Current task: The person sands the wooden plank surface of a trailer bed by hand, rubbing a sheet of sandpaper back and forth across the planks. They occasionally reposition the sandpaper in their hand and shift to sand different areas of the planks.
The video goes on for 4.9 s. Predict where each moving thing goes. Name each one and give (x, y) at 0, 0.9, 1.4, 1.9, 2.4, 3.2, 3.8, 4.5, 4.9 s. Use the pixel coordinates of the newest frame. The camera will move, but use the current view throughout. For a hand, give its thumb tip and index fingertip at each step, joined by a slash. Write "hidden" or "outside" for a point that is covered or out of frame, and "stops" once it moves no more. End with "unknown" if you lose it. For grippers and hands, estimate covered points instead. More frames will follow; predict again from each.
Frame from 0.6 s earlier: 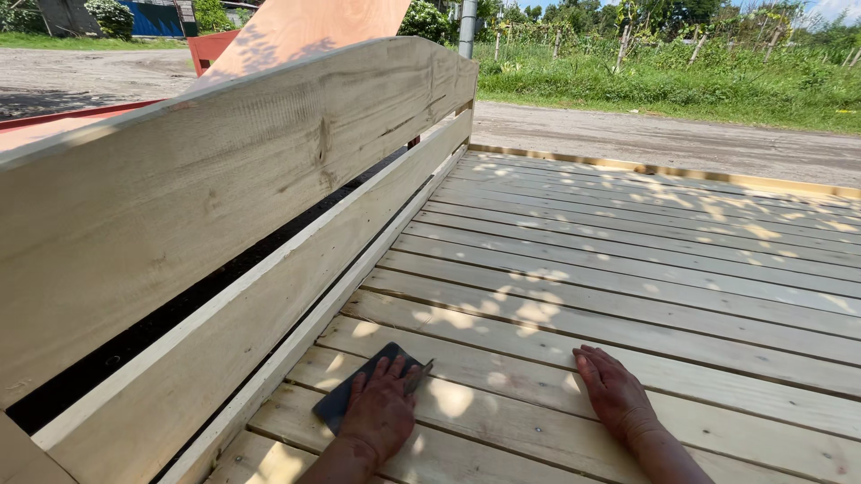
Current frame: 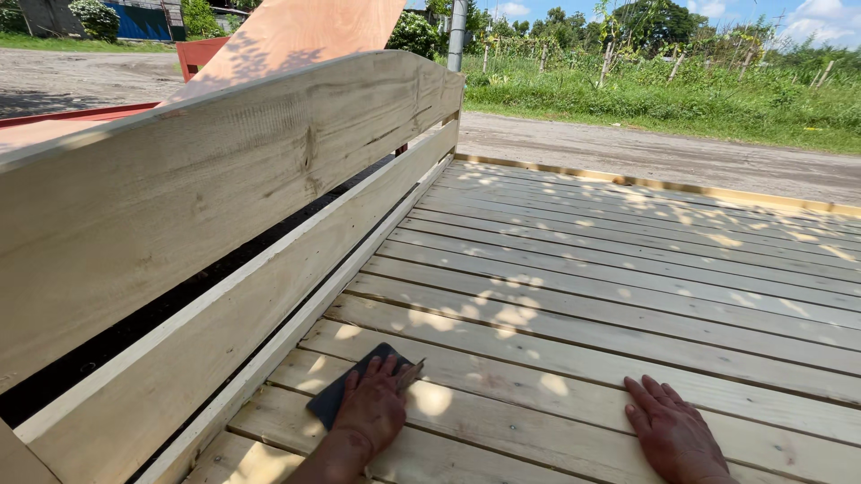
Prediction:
dark gray sandpaper sheet: (361, 387) (377, 377) (466, 382) (633, 421) (377, 351) (396, 340) (331, 370) (383, 389) (534, 438)
left hand: (402, 392)/(408, 363) (427, 380)/(421, 353) (507, 393)/(507, 369) (686, 443)/(681, 408) (427, 346)/(419, 324) (452, 338)/(448, 318) (380, 373)/(380, 342) (429, 410)/(433, 378) (535, 469)/(557, 461)
right hand: (629, 403)/(631, 375) (686, 418)/(684, 401) (706, 413)/(692, 410) (734, 409)/(717, 397) (721, 413)/(711, 404) (714, 412)/(692, 409) (722, 410)/(701, 410) (711, 405)/(691, 409) (708, 403)/(690, 408)

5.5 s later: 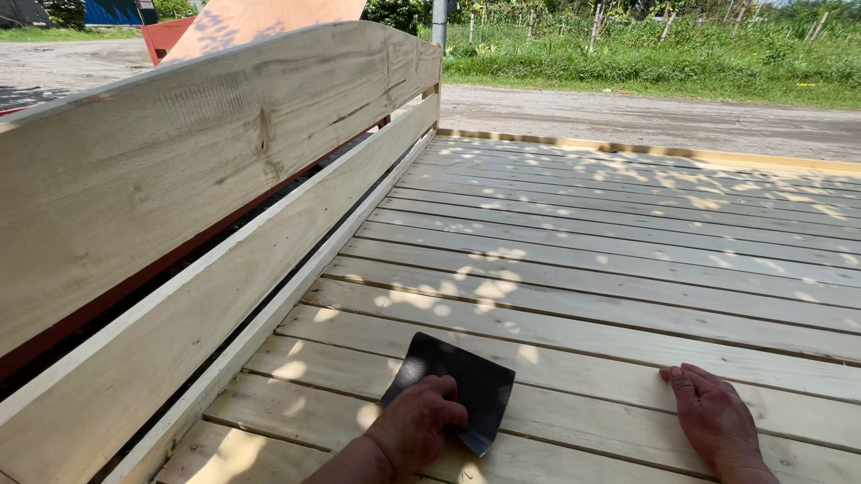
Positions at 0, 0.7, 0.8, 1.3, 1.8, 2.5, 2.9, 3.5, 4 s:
dark gray sandpaper sheet: (451, 390) (571, 413) (587, 418) (456, 392) (517, 404) (451, 441) (399, 428) (584, 478) outside
left hand: (422, 428)/(443, 428) (562, 457)/(579, 462) (574, 465)/(594, 469) (447, 435)/(461, 433) (502, 438)/(521, 440) outside (365, 474)/(392, 475) outside outside
right hand: (678, 368)/(667, 374) (664, 377)/(663, 373) (671, 380)/(670, 376) (685, 369)/(665, 369) (703, 369)/(671, 371) (683, 370)/(662, 370) (683, 372)/(664, 375) (669, 370)/(653, 371) (697, 385)/(661, 386)

